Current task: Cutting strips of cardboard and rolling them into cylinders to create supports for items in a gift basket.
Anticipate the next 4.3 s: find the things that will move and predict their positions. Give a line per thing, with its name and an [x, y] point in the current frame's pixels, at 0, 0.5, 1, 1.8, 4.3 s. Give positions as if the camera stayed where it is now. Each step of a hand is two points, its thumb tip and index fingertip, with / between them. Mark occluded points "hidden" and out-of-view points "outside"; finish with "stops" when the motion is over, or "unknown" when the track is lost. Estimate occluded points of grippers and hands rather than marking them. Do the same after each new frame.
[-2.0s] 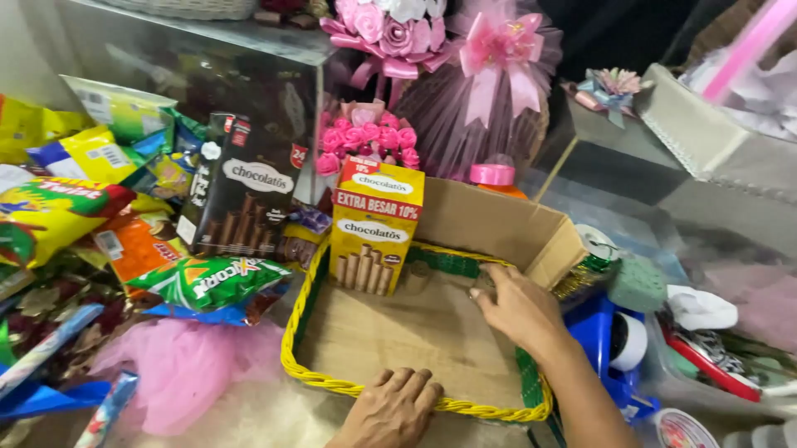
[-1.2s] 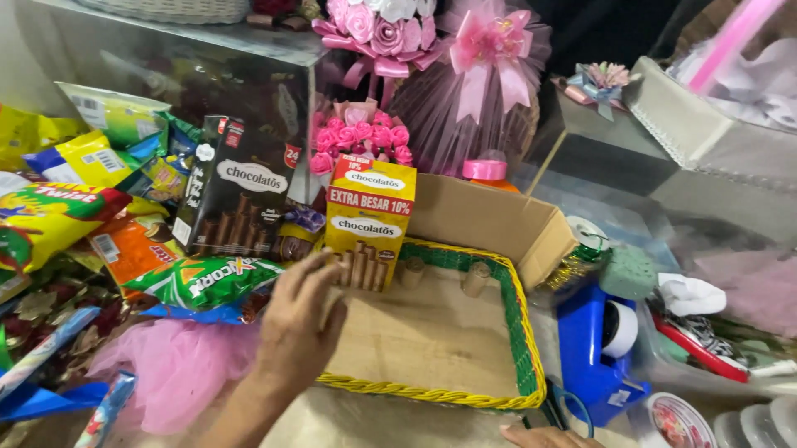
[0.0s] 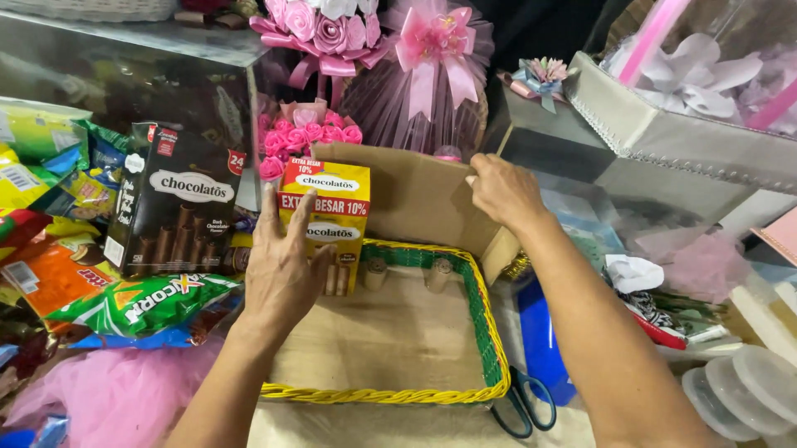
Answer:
wide creased cardboard sheet: [417, 199] [515, 126] [491, 295] [45, 140] [15, 194]
narrow cardboard strip: hidden [412, 224] [412, 224] [387, 223] [483, 344]
left hand: [328, 249]/[309, 191] [328, 253]/[302, 191] [440, 378]/[427, 324] [20, 253]/outside [40, 296]/[21, 233]
right hand: [475, 182]/[473, 173] [615, 128]/[635, 147] [551, 328]/[550, 317] [429, 224]/[426, 203] [563, 393]/[552, 370]

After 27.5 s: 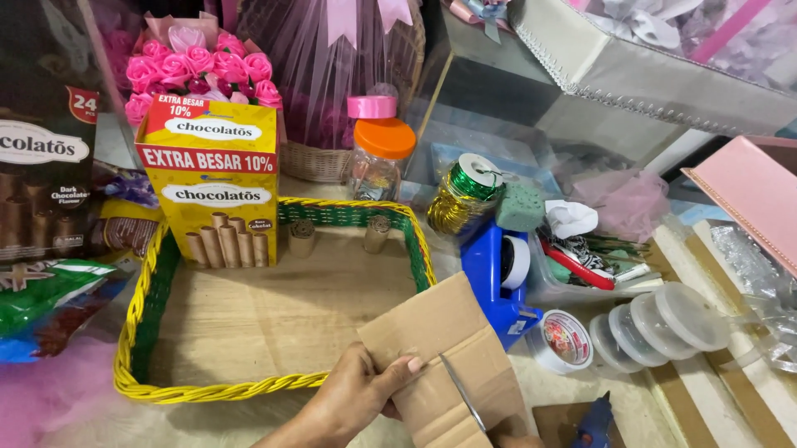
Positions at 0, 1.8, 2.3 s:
narrow cardboard strip: [442, 367] [458, 385] [459, 388]
left hand: [421, 359]/[420, 380] [444, 396]/[450, 392] [450, 401]/[454, 406]

